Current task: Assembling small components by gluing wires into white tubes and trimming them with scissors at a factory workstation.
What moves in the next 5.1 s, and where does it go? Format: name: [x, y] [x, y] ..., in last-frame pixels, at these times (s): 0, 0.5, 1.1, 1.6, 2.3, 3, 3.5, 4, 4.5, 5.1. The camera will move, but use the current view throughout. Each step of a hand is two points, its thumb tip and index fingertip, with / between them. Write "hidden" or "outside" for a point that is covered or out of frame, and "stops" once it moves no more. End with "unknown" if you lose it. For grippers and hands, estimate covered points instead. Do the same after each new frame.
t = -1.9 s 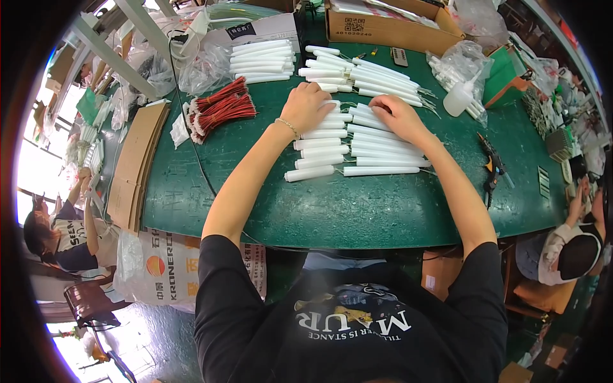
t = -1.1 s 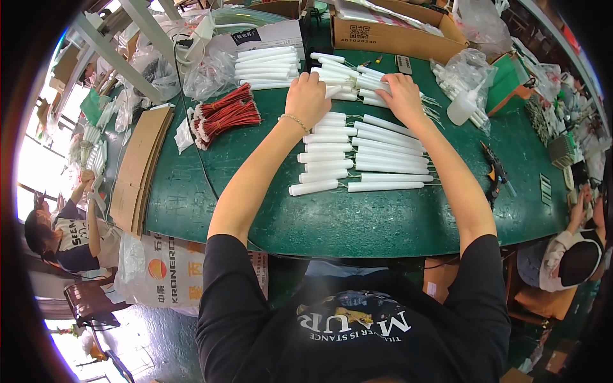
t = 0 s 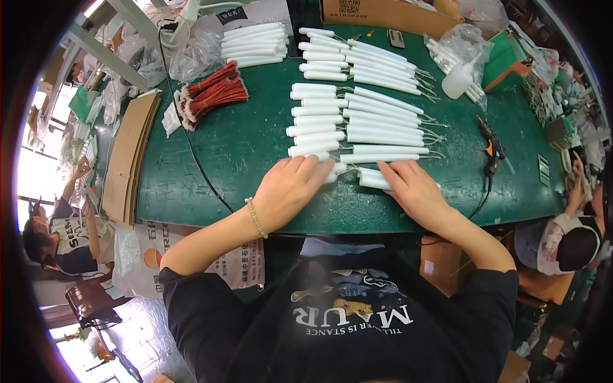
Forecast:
short white wired tube: [318, 180] [305, 185] [306, 184] [306, 184] [306, 184] [306, 184] [306, 184] [307, 185] [303, 186] [299, 186]
left hand: [310, 182]/[328, 158] [307, 191]/[309, 166] [303, 191]/[297, 161] [304, 193]/[296, 162] [305, 194]/[295, 162] [304, 92]/[304, 88] [412, 191]/[415, 177] [349, 186]/[349, 170] [352, 184]/[351, 172] [339, 190]/[337, 179]
right hand: [391, 188]/[382, 158] [397, 191]/[404, 167] [410, 157]/[415, 146] [421, 139]/[420, 134] [417, 119]/[418, 112] [437, 117]/[438, 106] [484, 150]/[496, 158] [438, 190]/[440, 184] [435, 187]/[437, 184] [432, 190]/[435, 180]

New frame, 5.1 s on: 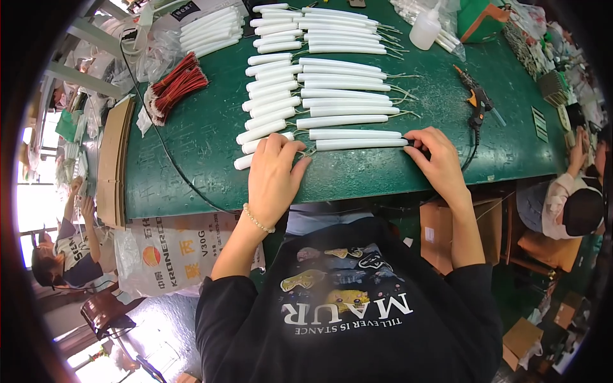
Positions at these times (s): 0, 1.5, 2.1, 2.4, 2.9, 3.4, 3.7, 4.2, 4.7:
white squeeze bottle: [424, 30] [424, 30] [424, 30] [424, 30] [424, 30] [424, 30] [424, 30] [421, 30] outside
short white wired tube: [256, 159] [267, 160] [267, 160] [266, 160] [264, 160] [262, 160] [269, 164] [272, 162] [277, 161]
left hand: [304, 159]/[300, 148] [319, 158]/[319, 145] stops
right hand: [410, 149]/[411, 138] [418, 152]/[420, 143] [412, 153]/[412, 147] [414, 156]/[412, 152] [416, 157]/[415, 151] [422, 152]/[422, 150] [434, 144]/[434, 131] [411, 26]/[423, 16] [365, 9]/outside

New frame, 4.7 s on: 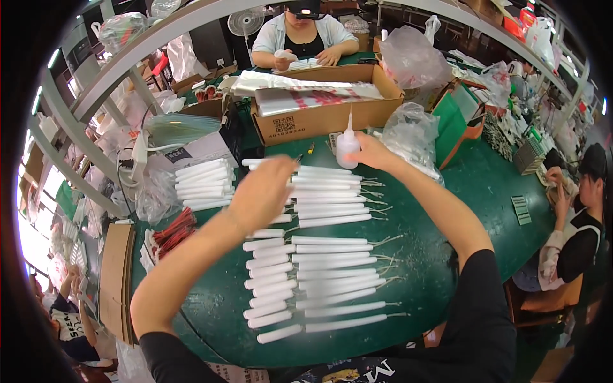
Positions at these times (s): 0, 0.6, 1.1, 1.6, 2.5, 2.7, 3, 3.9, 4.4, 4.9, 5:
handful of translucent flame tips: hidden hidden hidden hidden hidden hidden [349, 93] [382, 136] [405, 171] [402, 195] [411, 203]
left hand: [287, 189]/[294, 165] [294, 118]/[293, 110] [321, 91]/[321, 100] [358, 97]/[359, 106] [354, 91]/[344, 105] [353, 87]/[349, 97] [338, 74]/[345, 76] [388, 83]/[391, 89] [401, 159]/[402, 160] [403, 168]/[398, 160] [406, 182]/[405, 169]
right hand: [346, 156]/[346, 138] [380, 109]/[386, 104] [365, 95]/[377, 103] [357, 95]/[357, 101] [348, 97]/[351, 97] [353, 90]/[355, 95] [345, 73]/[344, 78] [403, 89]/[395, 94] [409, 164]/[399, 168] [412, 157]/[400, 162] [422, 163]/[411, 166]

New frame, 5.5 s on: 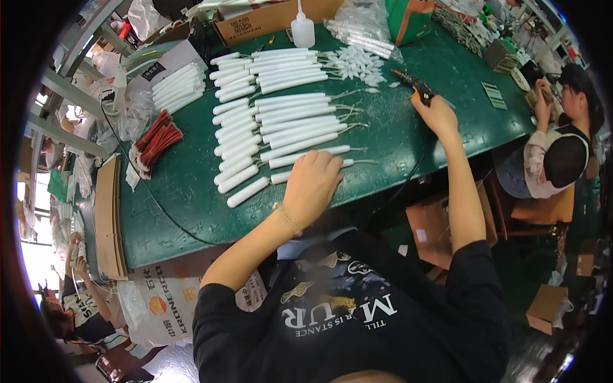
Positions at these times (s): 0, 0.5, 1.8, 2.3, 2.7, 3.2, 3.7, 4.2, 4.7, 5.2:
black and orange glue gun: [420, 88] [449, 89] [401, 124] [395, 125] [418, 129] [403, 155] [401, 155] [400, 153] [401, 152] [439, 102]
left hand: [340, 179]/[341, 165] [360, 164]/[357, 161] [367, 156]/[365, 152] [372, 160]/[369, 153] [366, 148]/[362, 145] [363, 143]/[357, 141] [362, 143]/[357, 140] unknown
right hand: [415, 100]/[431, 105] [436, 105]/[435, 105] [386, 151]/[389, 143] [382, 152]/[384, 146] [408, 151]/[408, 146] [397, 174]/[399, 172] [396, 174]/[399, 175] [397, 175]/[402, 175] [397, 173]/[402, 172] [458, 104]/[447, 115]

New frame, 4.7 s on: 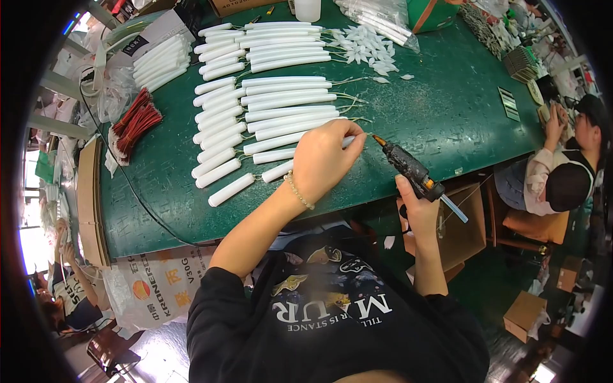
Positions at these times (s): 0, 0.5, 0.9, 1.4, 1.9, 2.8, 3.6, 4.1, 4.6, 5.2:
black and orange glue gun: [410, 168] [461, 110] [449, 113] stops
long white wired candle tube: [308, 159] [308, 161] [308, 167] [307, 169] [301, 174] [301, 171] [304, 173] [307, 170] [307, 169] [308, 177]
single translucent flame tip: [407, 78] [407, 78] [407, 78] [398, 74] [398, 84] [373, 152] [370, 155] [368, 158] [366, 161] [372, 167]
left hand: [362, 137]/[356, 134] [365, 141]/[357, 139] [365, 150]/[360, 146] [362, 155]/[356, 154] [361, 157]/[354, 156] [358, 155]/[352, 155] [358, 162]/[356, 153] [352, 167]/[351, 155] [353, 172]/[347, 162] [357, 171]/[351, 167]
right hand: [397, 177]/[402, 175] [473, 107]/[458, 116] [430, 85]/[432, 78] [407, 82]/[404, 78] [396, 86]/[398, 81] [380, 151]/[379, 147] [375, 154]/[375, 151] [373, 158]/[372, 154] [371, 160]/[370, 159] [375, 167]/[381, 164]

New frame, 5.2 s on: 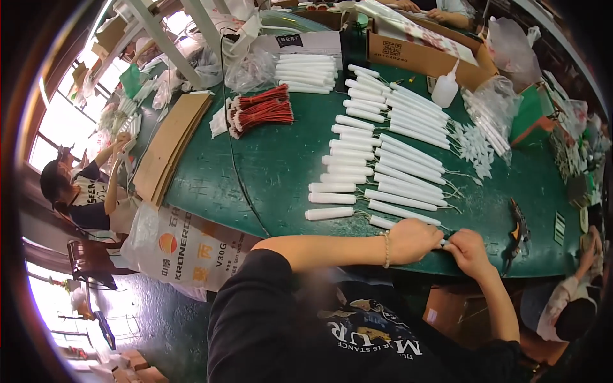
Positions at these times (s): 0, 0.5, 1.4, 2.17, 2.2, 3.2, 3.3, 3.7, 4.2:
black and orange glue gun: [519, 222] [519, 222] [519, 221] [490, 198] [487, 198] [482, 234] [481, 234] [481, 235] [494, 227]
long white wired candle tube: [407, 232] [407, 226] [419, 226] stops
long white wired candle tube: [404, 214] [404, 214] [405, 214] [412, 210] [412, 210] [412, 204] hidden hidden hidden
left hand: [434, 244]/[430, 238] [430, 245]/[432, 232] [441, 222]/[443, 219] [451, 218]/[449, 216] [451, 218]/[450, 216] [452, 204]/[450, 200] unknown
right hand: [448, 245]/[453, 245] [494, 242]/[498, 240] [520, 229]/[517, 240] [471, 218]/[473, 213] [467, 218]/[470, 213] [471, 241]/[472, 236] [469, 241]/[471, 235] [469, 242]/[472, 236] [486, 229]/[483, 232]

